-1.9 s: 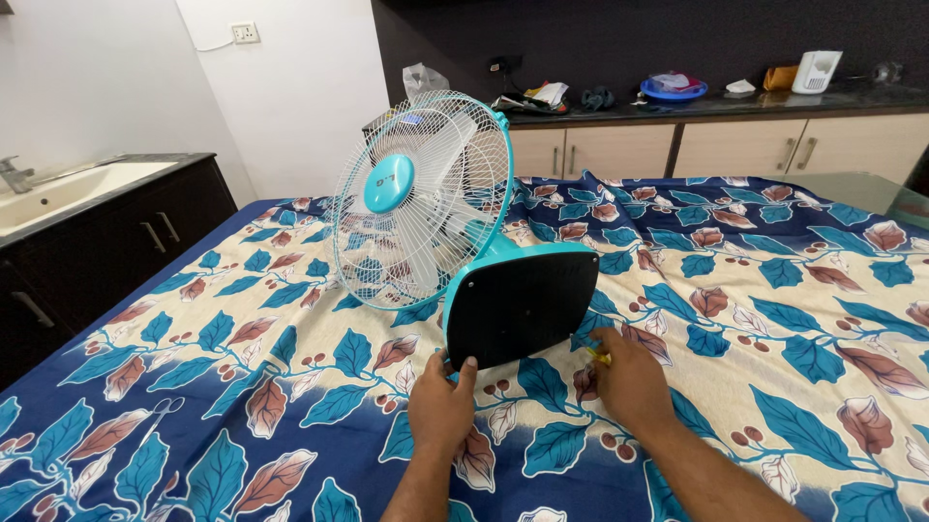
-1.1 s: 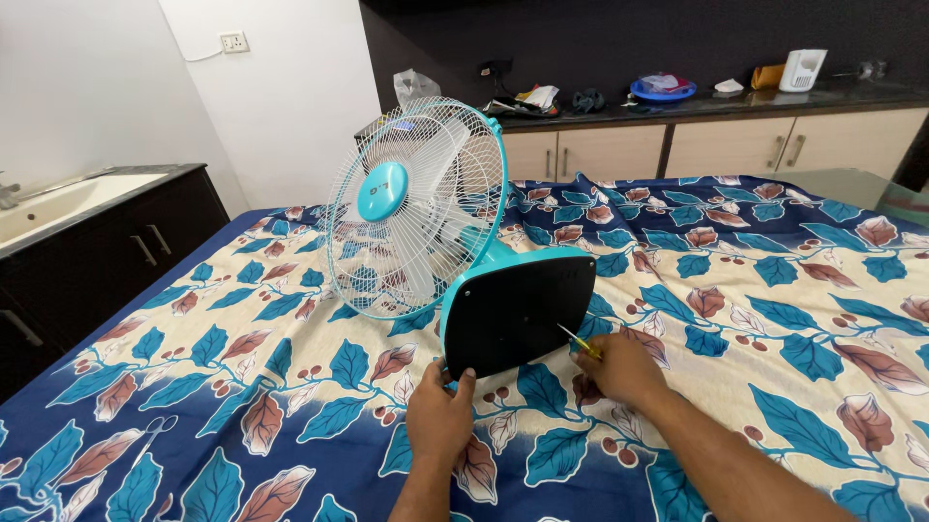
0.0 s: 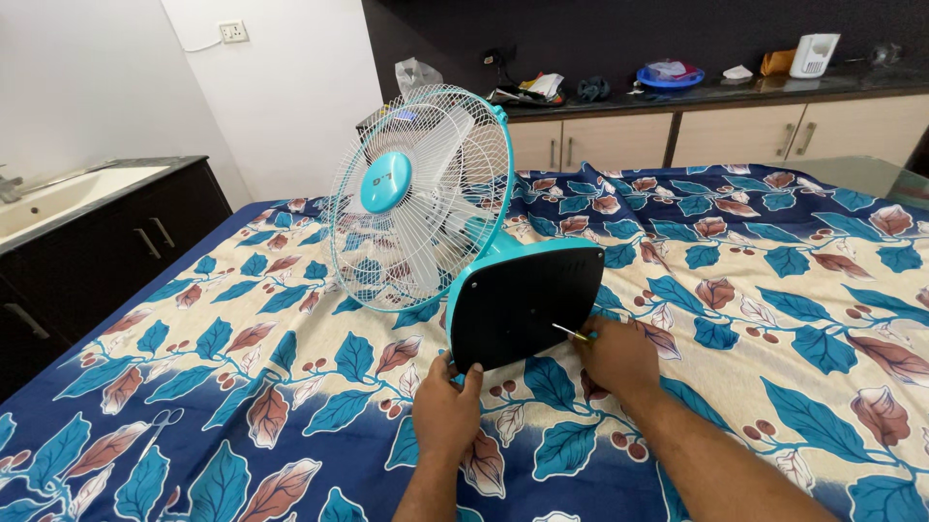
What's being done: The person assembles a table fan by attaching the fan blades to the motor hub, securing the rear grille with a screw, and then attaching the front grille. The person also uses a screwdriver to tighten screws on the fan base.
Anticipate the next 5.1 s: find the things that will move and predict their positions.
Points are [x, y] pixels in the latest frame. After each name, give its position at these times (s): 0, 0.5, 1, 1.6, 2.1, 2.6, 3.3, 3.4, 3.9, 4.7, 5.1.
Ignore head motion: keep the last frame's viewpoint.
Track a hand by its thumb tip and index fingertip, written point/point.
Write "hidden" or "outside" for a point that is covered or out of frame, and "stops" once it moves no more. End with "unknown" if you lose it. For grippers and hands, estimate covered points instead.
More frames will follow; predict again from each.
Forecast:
small yellow-handled screwdriver: [579, 336] [579, 336] [577, 337] [578, 337] [577, 341] [575, 337] [550, 381] [550, 387] [551, 394] stops
left hand: [479, 366]/[456, 354] [479, 366]/[456, 354] [479, 367]/[456, 354] [478, 364]/[455, 352] [478, 369]/[454, 357] [478, 366]/[454, 353] [510, 387]/[502, 369] [518, 392]/[515, 377] [531, 397]/[516, 401] [369, 400]/[371, 396] [368, 399]/[370, 396]
right hand: [576, 339]/[582, 330] [578, 340]/[582, 331] [576, 340]/[585, 329] [578, 341]/[581, 331] [576, 341]/[581, 333] [578, 340]/[584, 330] [539, 385]/[540, 371] [535, 392]/[537, 381] [537, 397]/[530, 388] stops

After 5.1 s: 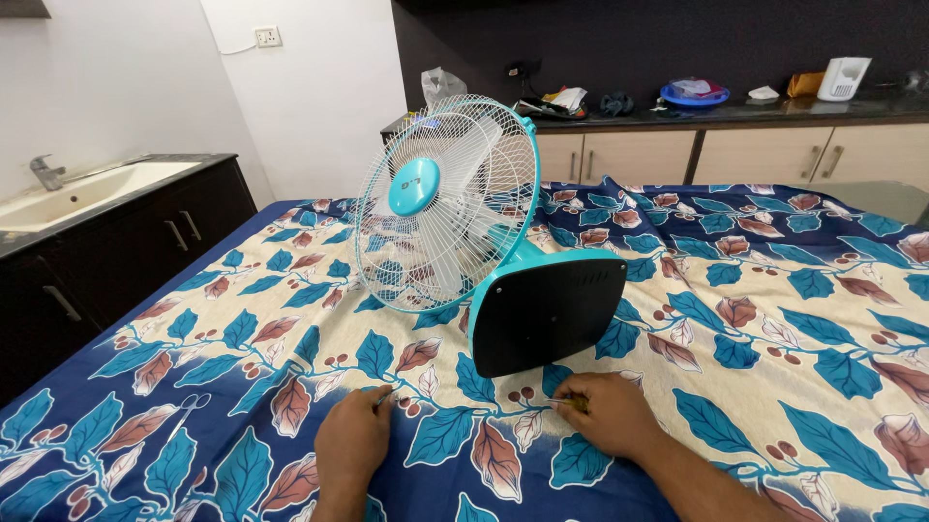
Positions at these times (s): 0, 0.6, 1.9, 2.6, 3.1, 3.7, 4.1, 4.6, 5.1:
small yellow-handled screwdriver: [575, 400] [589, 379] [628, 339] [623, 332] [632, 334] [634, 313] [634, 309] [637, 308] [655, 310]
left hand: [389, 396]/[390, 393] [390, 397]/[395, 389] [434, 382]/[417, 357] [498, 394]/[464, 347] [487, 387]/[450, 348] [486, 386]/[450, 346] [485, 387]/[451, 346] stops
right hand: [554, 408]/[555, 397] [567, 380]/[574, 378] [615, 353]/[620, 335] [620, 341]/[609, 341] [623, 340]/[607, 338] [644, 326]/[631, 308] [643, 324]/[633, 306] [641, 321]/[637, 304] [641, 309]/[646, 295]

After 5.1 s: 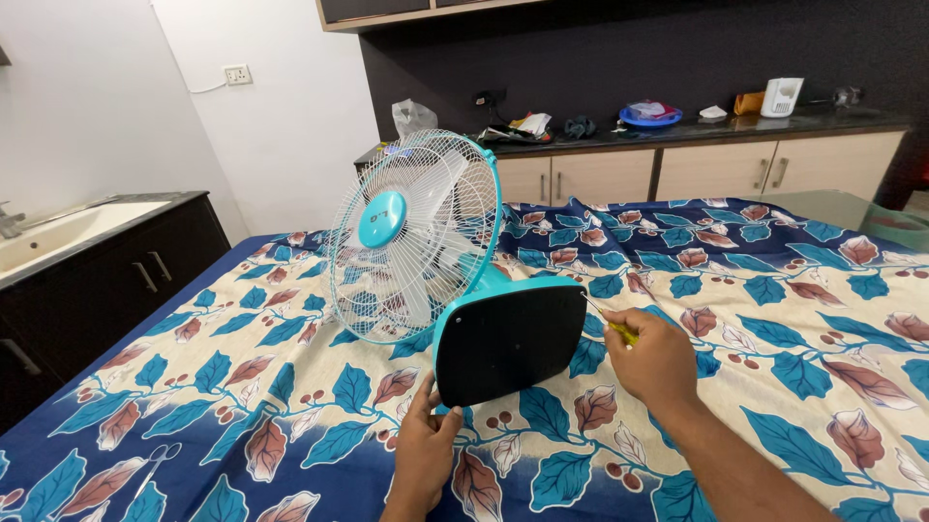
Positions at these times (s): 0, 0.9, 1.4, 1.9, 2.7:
small yellow-handled screwdriver: [618, 326] [607, 314] [609, 317] [613, 312] [606, 291]
right hand: [605, 326]/[609, 312] [601, 307]/[607, 315] [605, 308]/[610, 319] [610, 321]/[621, 317] [584, 287]/[578, 306]

